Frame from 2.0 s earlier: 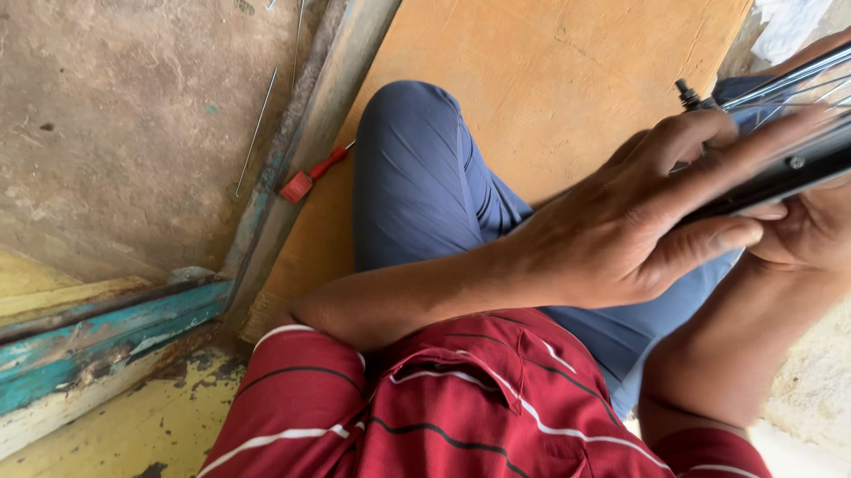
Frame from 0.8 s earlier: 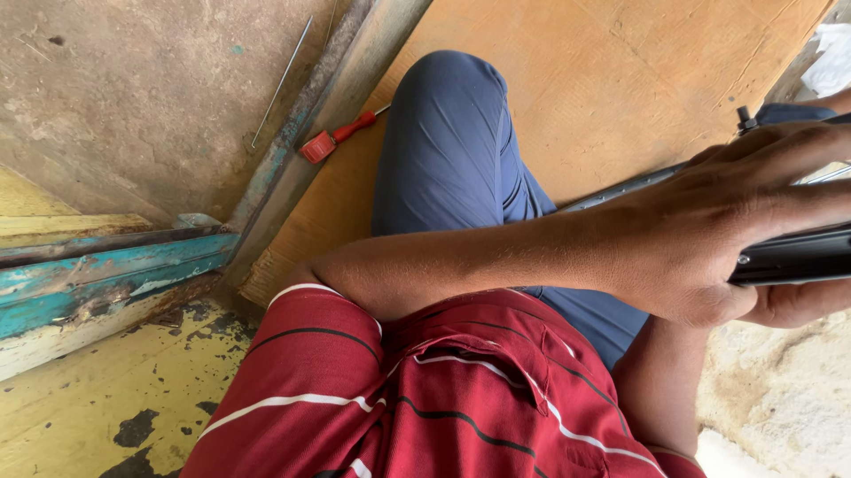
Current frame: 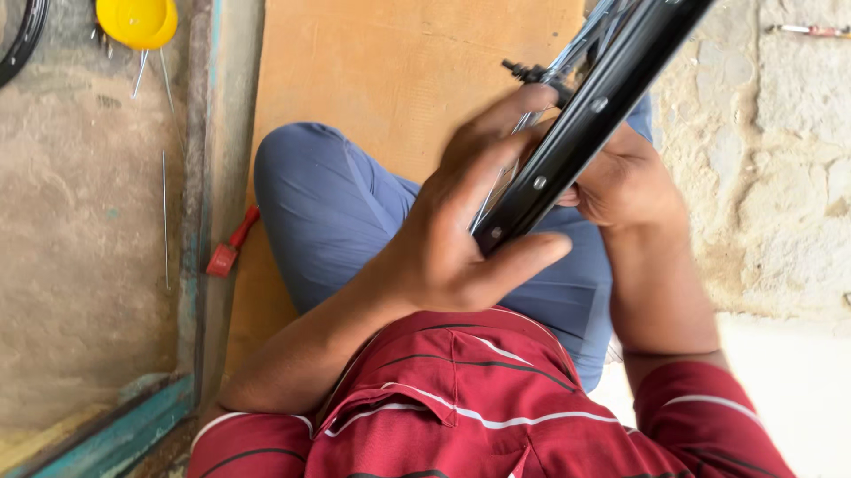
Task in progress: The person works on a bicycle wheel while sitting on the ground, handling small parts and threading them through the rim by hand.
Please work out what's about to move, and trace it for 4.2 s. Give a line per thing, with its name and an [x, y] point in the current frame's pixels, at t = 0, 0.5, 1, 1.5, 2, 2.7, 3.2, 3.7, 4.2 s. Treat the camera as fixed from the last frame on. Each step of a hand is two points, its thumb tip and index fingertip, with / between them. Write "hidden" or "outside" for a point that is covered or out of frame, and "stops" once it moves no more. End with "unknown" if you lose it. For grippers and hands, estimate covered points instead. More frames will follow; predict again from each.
black bicycle wheel with silver spokes: [592, 93] [588, 97] [623, 74] [573, 77] [611, 82] [561, 57] [579, 82] [570, 80] [570, 78]
round silver spoke wrench: hidden [550, 210] [523, 194] [464, 194] [501, 188] [456, 208] [528, 202] [530, 210] [528, 194]
left hand: [548, 245]/[539, 142] [563, 205]/[525, 172] [530, 217]/[508, 156] [449, 222]/[463, 158] [520, 210]/[496, 160] [437, 208]/[466, 187] [497, 224]/[523, 169] [505, 210]/[516, 183] [496, 224]/[526, 180]
right hand: [562, 152]/[547, 164] [565, 214]/[540, 178] [550, 181]/[529, 155] [495, 175]/[483, 196] [512, 227]/[515, 157] [470, 171]/[453, 201] [536, 213]/[510, 201] [535, 222]/[509, 186] [545, 177]/[533, 215]

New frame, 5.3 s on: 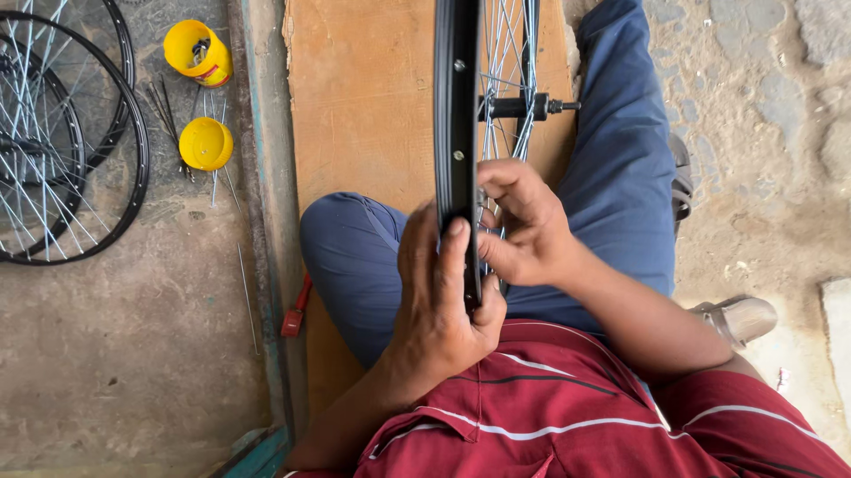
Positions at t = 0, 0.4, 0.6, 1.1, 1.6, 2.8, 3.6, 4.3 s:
black bicycle wheel with silver spokes: [495, 113] [511, 107] [522, 102] [536, 105] [545, 111] [578, 107] [535, 82] [559, 84]
round silver spoke wrench: [484, 228] [451, 207] [454, 212] [452, 237] [450, 233] [465, 231] [448, 318] hidden
small silver spoke nipple: hidden hidden hidden hidden hidden hidden [361, 178] [389, 143]
left hand: [493, 277]/[457, 218] [458, 268]/[424, 204] [448, 273]/[422, 209] [443, 285]/[437, 233] [434, 280]/[433, 229] [434, 255]/[438, 236] [367, 183]/[350, 177] [392, 154]/[373, 137]
right hand: [465, 239]/[470, 188] [477, 252]/[449, 182] [464, 207]/[453, 222] [456, 271]/[444, 244] [448, 200]/[442, 192] [459, 263]/[447, 204] [473, 337]/[468, 319] [479, 187]/[476, 154]

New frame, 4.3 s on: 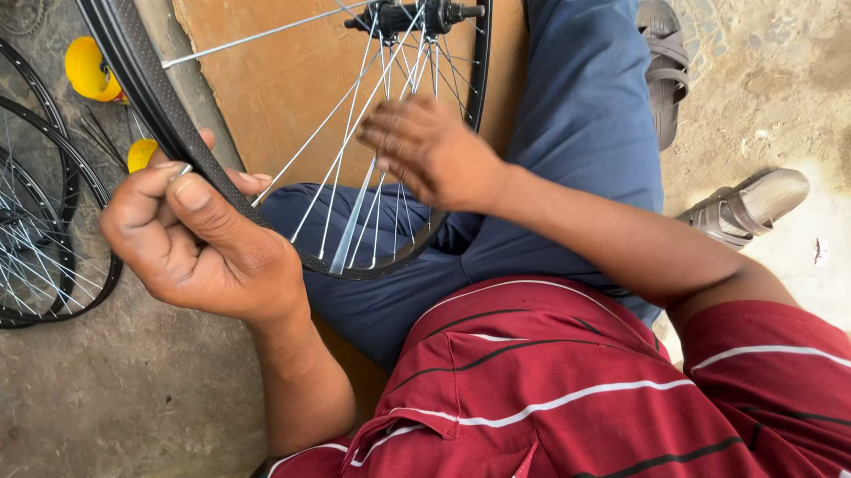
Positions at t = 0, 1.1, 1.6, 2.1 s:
black bicycle wheel with silver spokes: [366, 33] hidden [405, 144] [405, 53]
single silver spoke: [368, 179] hidden hidden [400, 80]
left hand: [180, 184]/[169, 168] [340, 137]/[326, 112] [338, 71]/[335, 75] [291, 23]/[285, 56]

